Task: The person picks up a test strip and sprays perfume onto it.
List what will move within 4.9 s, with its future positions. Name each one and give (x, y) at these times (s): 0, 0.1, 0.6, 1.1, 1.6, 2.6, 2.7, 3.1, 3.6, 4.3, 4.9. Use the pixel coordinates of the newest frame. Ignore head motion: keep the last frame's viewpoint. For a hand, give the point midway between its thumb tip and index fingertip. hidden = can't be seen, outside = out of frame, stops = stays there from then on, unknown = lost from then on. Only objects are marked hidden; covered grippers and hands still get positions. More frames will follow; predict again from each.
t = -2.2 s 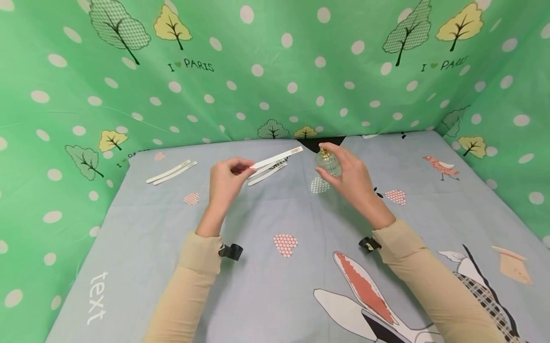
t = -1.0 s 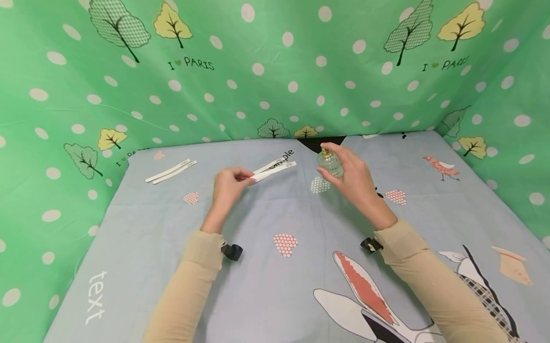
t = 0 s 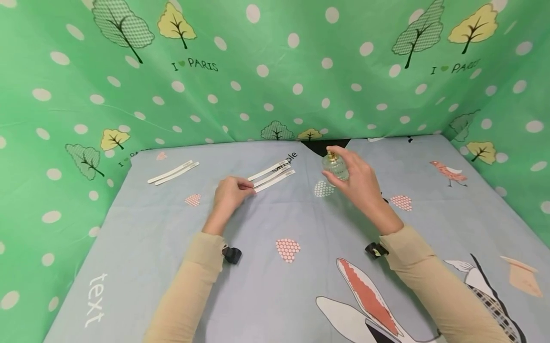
left hand: (250, 190) (248, 189) (238, 185) (226, 182) (211, 178) (162, 173) (158, 175) (145, 185) (151, 185) (155, 188) (159, 187)

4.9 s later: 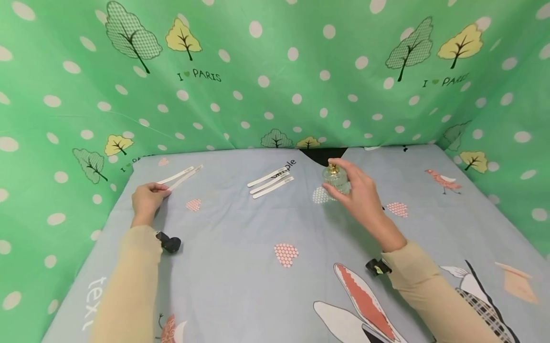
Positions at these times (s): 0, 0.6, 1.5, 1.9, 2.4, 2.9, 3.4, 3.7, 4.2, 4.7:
round glass perfume bottle: (335, 176) (340, 176) (335, 175) (331, 176) (327, 177) (323, 176) (320, 176) (318, 175) (317, 177) (325, 174)
white paper test strip: (185, 178) (192, 169) (216, 163) (231, 164) (253, 168) (268, 169) (278, 174) (283, 175) stops
left hand: (162, 191) (169, 182) (196, 179) (209, 179) (230, 184) (243, 186) (253, 190) (257, 191) stops
right hand: (325, 172) (330, 172) (327, 172) (322, 173) (318, 174) (314, 173) (310, 172) (308, 172) (308, 173) (315, 169)

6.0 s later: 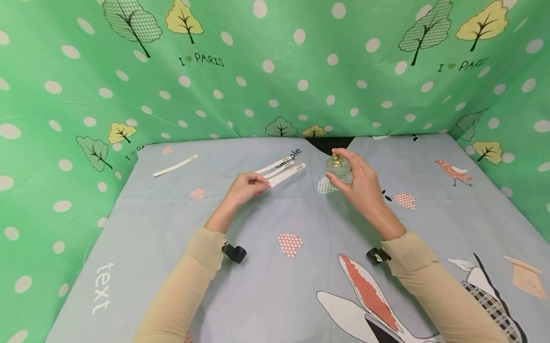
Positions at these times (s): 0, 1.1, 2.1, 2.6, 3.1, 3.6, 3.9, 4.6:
left hand: (265, 186) (264, 191) (242, 181) (213, 164) (189, 158) (173, 156) (162, 156) (154, 171)

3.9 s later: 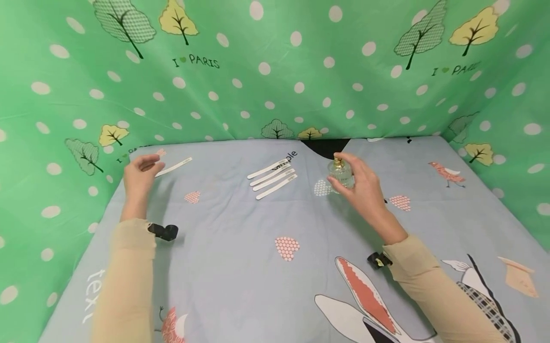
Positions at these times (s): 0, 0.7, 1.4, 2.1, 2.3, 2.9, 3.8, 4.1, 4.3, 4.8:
round glass perfume bottle: (339, 170) (341, 171) (342, 172) (336, 174) (334, 174) (327, 175) (321, 176) (318, 178) (321, 175) (338, 165)
white paper test strip: (173, 168) (169, 169) (176, 163) (201, 153) (213, 155) (256, 168) (288, 179) (290, 181) (287, 180) (283, 181)
left hand: (155, 158) (147, 174) (157, 175) (184, 169) (196, 173) (235, 185) (262, 191) stops
right hand: (330, 166) (331, 168) (332, 168) (326, 169) (324, 170) (317, 170) (310, 173) (308, 175) (312, 170) (333, 162)

